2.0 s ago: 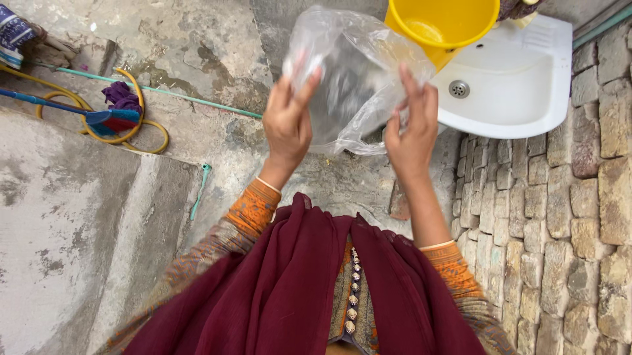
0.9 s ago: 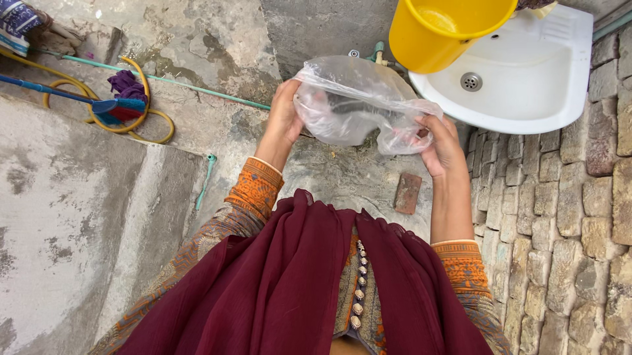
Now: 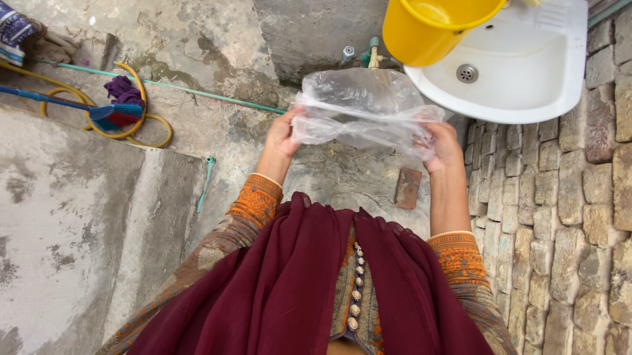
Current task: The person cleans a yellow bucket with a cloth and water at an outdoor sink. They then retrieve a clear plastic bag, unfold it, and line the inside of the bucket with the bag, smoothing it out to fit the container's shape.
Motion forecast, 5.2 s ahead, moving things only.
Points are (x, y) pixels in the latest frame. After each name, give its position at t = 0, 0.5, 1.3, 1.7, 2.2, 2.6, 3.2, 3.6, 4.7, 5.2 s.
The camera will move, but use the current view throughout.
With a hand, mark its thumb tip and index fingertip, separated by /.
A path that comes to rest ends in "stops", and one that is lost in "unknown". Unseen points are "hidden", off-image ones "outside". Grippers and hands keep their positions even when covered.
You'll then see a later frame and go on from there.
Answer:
clear plastic bag: (365, 110) (368, 116) (377, 116) (377, 109) (366, 117) (363, 118) (359, 126) (432, 64) outside (438, 11)
left hand: (300, 110)/(305, 107) (298, 99)/(316, 108) (303, 99)/(293, 80) (310, 123)/(311, 81) (341, 151)/(334, 78) (303, 118)/(312, 71) (287, 139)/(290, 74) (315, 70)/outside outside outside
right hand: (422, 124)/(419, 116) (442, 113)/(433, 104) (445, 109)/(460, 87) (440, 110)/(459, 82) (405, 124)/(393, 111) (383, 158)/(399, 115) (356, 182)/(376, 112) (411, 125)/(481, 20) (422, 7)/outside (383, 59)/(382, 18)

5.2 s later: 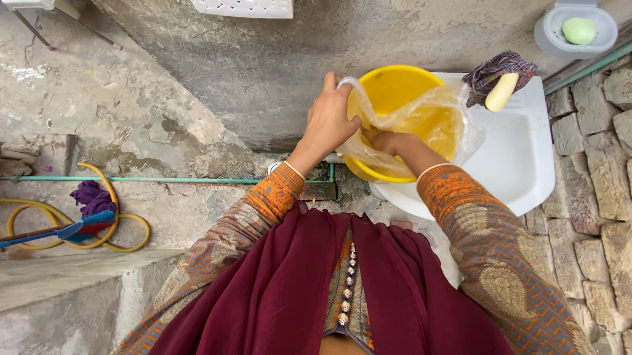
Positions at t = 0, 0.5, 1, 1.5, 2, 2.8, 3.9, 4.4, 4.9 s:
clear plastic bag: (413, 130) (425, 134) (416, 121) (419, 122) (419, 121) (395, 126) (375, 140) (388, 135) (386, 149)
yellow plastic bucket: (400, 123) (400, 123) (400, 123) (400, 123) (400, 123) (385, 127) (379, 135) (387, 128) (379, 146)
left hand: (358, 118)/(354, 88) (355, 113)/(361, 108) (361, 129)/(371, 77) (380, 140)/(374, 69) (380, 145)/(381, 74) (335, 116)/(335, 102) (346, 101)/(341, 91) (337, 124)/(323, 121) (359, 96)/(339, 101)
right hand: (369, 160)/(361, 126) (376, 128)/(370, 134) (411, 96)/(403, 73) (433, 92)/(430, 61) (443, 82)/(433, 68) (432, 133)/(445, 102) (394, 99)/(398, 69) (419, 108)/(443, 84) (434, 100)/(436, 85)

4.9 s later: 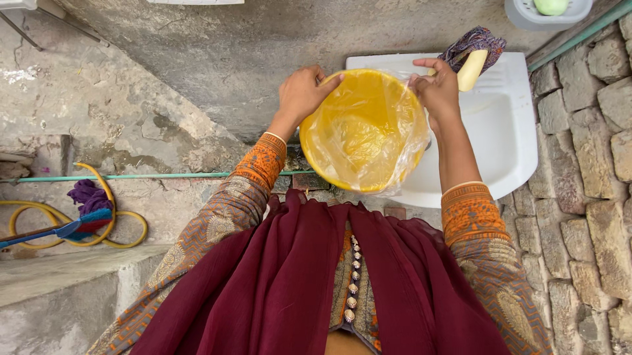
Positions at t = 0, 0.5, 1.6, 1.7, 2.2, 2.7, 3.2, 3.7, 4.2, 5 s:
clear plastic bag: (365, 131) (366, 128) (374, 120) (370, 122) (370, 122) (377, 124) (378, 114) (375, 112) (375, 113) (382, 104)
yellow plastic bucket: (362, 130) (359, 128) (374, 120) (370, 122) (370, 122) (373, 119) (370, 104) (368, 104) (370, 110) (383, 103)
left hand: (338, 79)/(319, 85) (326, 85)/(316, 84) (299, 95)/(309, 94) (297, 92)/(309, 85) (304, 83)/(317, 77) (335, 100)/(323, 71) (331, 98)/(325, 61) (316, 97)/(309, 75) (326, 134)/(300, 119) (338, 127)/(319, 101)
right hand: (414, 81)/(416, 65) (432, 98)/(421, 104) (462, 123)/(449, 103) (470, 118)/(449, 96) (435, 98)/(428, 93) (363, 146)/(357, 112) (341, 153)/(334, 119) (348, 156)/(330, 129) (361, 152)/(339, 129) (356, 158)/(349, 152)

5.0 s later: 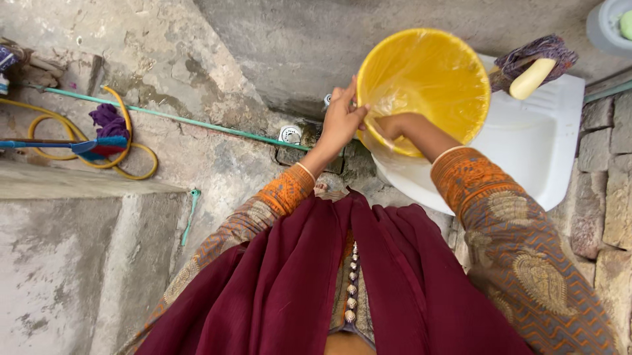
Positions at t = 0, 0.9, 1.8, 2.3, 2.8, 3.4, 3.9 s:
clear plastic bag: (418, 97) (418, 107) (411, 106) (418, 110) (416, 112) (412, 109) (412, 104)
yellow plastic bucket: (422, 94) (421, 102) (412, 98) (419, 103) (419, 107) (415, 105) (415, 100)
left hand: (367, 108)/(355, 76) (366, 93)/(372, 64) (363, 101)/(356, 61) (372, 88)/(348, 51) (363, 110)/(351, 103) (361, 103)/(349, 96) (397, 116)/(407, 96)
right hand: (375, 146)/(369, 138) (376, 117)/(371, 105) (380, 118)/(377, 116) (377, 134)/(378, 131) (376, 154)/(367, 146) (398, 153)/(397, 136) (411, 137)/(409, 104)

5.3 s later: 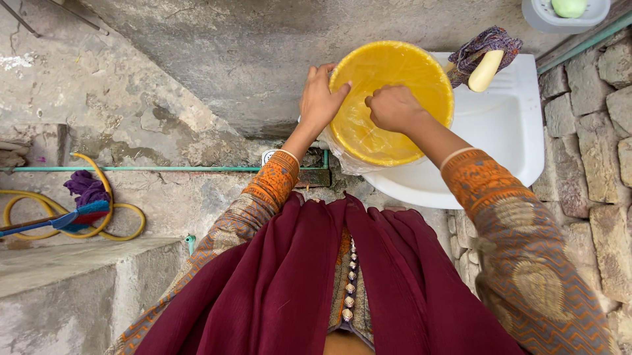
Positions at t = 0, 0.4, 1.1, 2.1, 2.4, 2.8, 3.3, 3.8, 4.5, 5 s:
yellow plastic bucket: (391, 104) (395, 111) (395, 110) (398, 102) (397, 101) (396, 106) (395, 97) (394, 98) (403, 95) (402, 95)
left hand: (346, 85)/(332, 67) (344, 83)/(341, 76) (343, 90)/(338, 77) (357, 142)/(352, 135) (367, 148)/(363, 134) (359, 147)/(358, 133) (378, 148)/(371, 140) (381, 147)/(367, 140) (351, 78)/(348, 53) (346, 83)/(348, 59)
right hand: (378, 116)/(375, 110) (356, 99)/(363, 96) (359, 142)/(351, 129) (394, 155)/(389, 144) (382, 149)/(384, 128) (409, 151)/(407, 123) (379, 114)/(368, 92) (380, 88)/(378, 82) (367, 88)/(364, 86) (370, 109)/(360, 103)

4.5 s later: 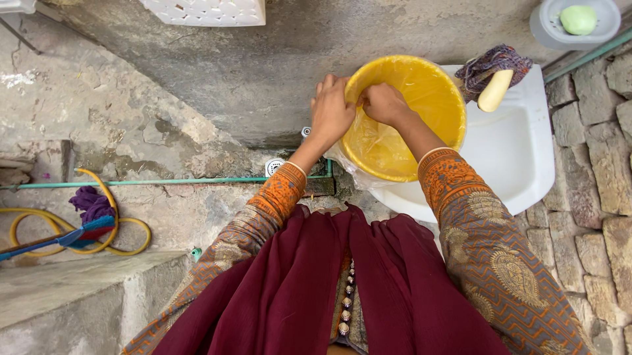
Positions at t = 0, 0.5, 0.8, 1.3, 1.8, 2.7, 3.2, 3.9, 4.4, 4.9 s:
clear plastic bag: (400, 121) (399, 122) (399, 124) (399, 125) (400, 125) (400, 127) (399, 129) (390, 123) (387, 122) (400, 124)
yellow plastic bucket: (403, 118) (402, 118) (402, 122) (401, 124) (404, 123) (402, 126) (401, 127) (391, 121) (389, 120) (402, 122)
left hand: (349, 101)/(347, 75) (344, 106)/(347, 81) (343, 109)/(346, 85) (346, 111)/(347, 85) (340, 115)/(346, 87) (337, 116)/(344, 89) (337, 120)/(345, 89) (309, 103)/(339, 90) (313, 140)/(309, 130) (348, 172)/(320, 147)
right hand: (367, 107)/(364, 104) (369, 127)/(360, 120) (369, 135)/(356, 119) (364, 149)/(353, 130) (388, 116)/(382, 108) (399, 179)/(406, 170) (370, 171)/(364, 160) (324, 168)/(329, 149) (324, 155)/(341, 154) (366, 178)/(370, 169)

